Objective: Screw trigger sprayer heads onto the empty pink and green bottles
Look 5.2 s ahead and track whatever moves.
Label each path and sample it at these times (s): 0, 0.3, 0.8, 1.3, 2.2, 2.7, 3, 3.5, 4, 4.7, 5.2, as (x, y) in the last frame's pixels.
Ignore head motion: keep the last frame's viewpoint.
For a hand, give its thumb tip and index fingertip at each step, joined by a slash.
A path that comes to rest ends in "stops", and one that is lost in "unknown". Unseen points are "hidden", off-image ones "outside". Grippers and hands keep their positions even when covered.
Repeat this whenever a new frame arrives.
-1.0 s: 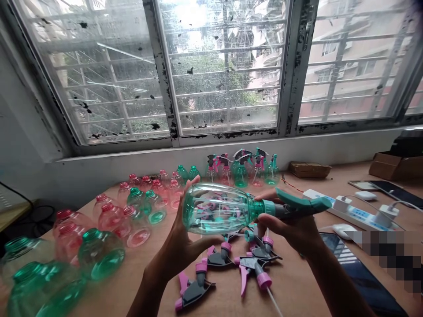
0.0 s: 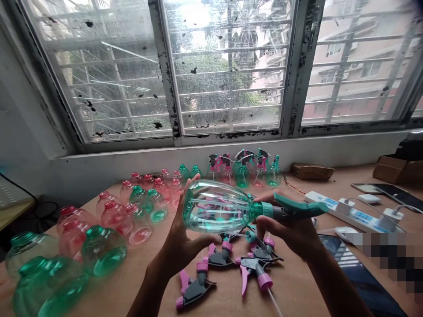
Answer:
left hand: (223, 238)/(191, 179) (220, 233)/(187, 181) (223, 237)/(199, 183) (221, 236)/(204, 189) (222, 238)/(204, 185) (219, 236)/(199, 182) (219, 237)/(198, 184) (217, 227)/(186, 180) (217, 228)/(191, 180) (218, 235)/(184, 181) (220, 231)/(184, 179)
right hand: (253, 218)/(254, 208) (256, 218)/(256, 205) (260, 219)/(259, 205) (260, 222)/(261, 203) (260, 224)/(262, 206) (256, 226)/(258, 208) (259, 224)/(260, 207) (255, 224)/(257, 207) (257, 224)/(260, 207) (255, 221)/(262, 202) (255, 224)/(261, 206)

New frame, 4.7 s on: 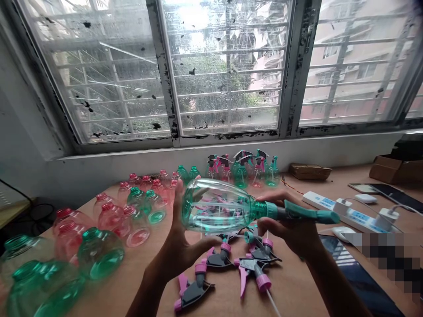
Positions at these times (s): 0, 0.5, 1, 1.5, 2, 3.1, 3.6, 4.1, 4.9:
left hand: (216, 237)/(182, 182) (218, 233)/(182, 181) (215, 227)/(188, 180) (215, 225)/(193, 182) (215, 226)/(193, 181) (217, 225)/(194, 180) (215, 225)/(201, 186) (214, 225)/(203, 194) (213, 222)/(189, 179)
right hand: (253, 222)/(260, 204) (253, 225)/(259, 207) (253, 224)/(256, 207) (251, 224)/(255, 207) (251, 221)/(253, 206) stops

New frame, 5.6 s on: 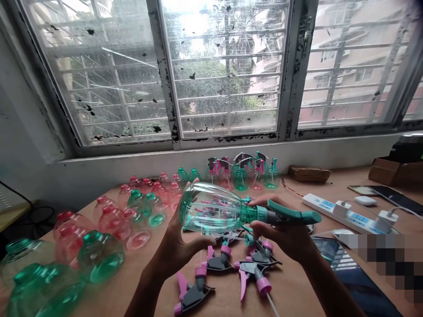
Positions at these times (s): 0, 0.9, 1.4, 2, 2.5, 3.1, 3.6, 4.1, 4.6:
left hand: (215, 231)/(195, 184) (216, 228)/(184, 180) (210, 227)/(183, 183) (214, 231)/(205, 198) (216, 231)/(198, 187) (214, 232)/(202, 198) (212, 226)/(202, 198) (210, 225)/(194, 189) (212, 230)/(183, 183)

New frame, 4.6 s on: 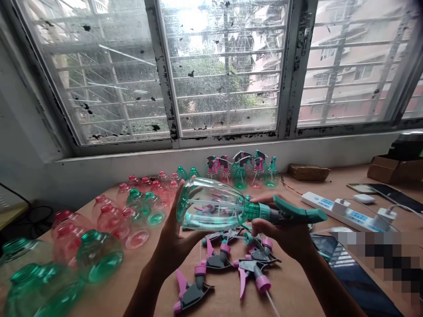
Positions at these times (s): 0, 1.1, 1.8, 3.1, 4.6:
left hand: (211, 229)/(182, 183) (212, 227)/(186, 182) (215, 239)/(194, 186) (217, 236)/(185, 181) (214, 232)/(193, 184)

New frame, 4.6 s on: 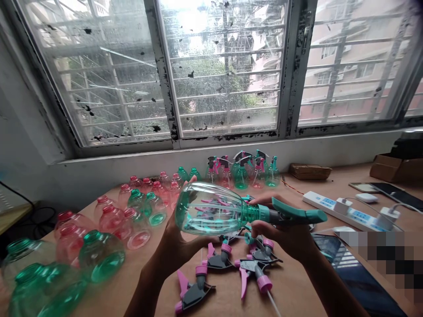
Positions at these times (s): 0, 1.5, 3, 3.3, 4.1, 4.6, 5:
left hand: (215, 232)/(194, 184) (211, 229)/(194, 188) (212, 233)/(188, 184) (212, 234)/(185, 184) (207, 227)/(184, 184) (209, 227)/(187, 186) (210, 231)/(187, 185)

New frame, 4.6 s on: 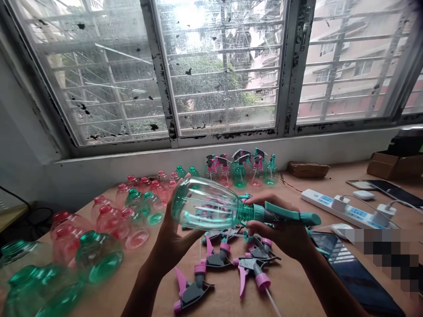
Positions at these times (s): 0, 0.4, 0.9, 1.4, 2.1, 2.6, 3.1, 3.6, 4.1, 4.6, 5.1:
left hand: (206, 226)/(184, 185) (208, 230)/(184, 184) (208, 227)/(191, 187) (209, 229)/(190, 185) (208, 224)/(188, 187) (207, 223)/(184, 183) (208, 224)/(184, 182) (211, 226)/(185, 182) (211, 226)/(189, 183) (212, 228)/(183, 181) (202, 241)/(182, 186)
right hand: (241, 225)/(248, 208) (241, 227)/(248, 210) (241, 227)/(248, 210) (241, 227)/(247, 209) (242, 223)/(249, 209) (240, 225)/(246, 209) (240, 225)/(245, 208) (240, 222)/(246, 206) (244, 215)/(250, 203) (241, 221)/(247, 206) (244, 227)/(250, 210)

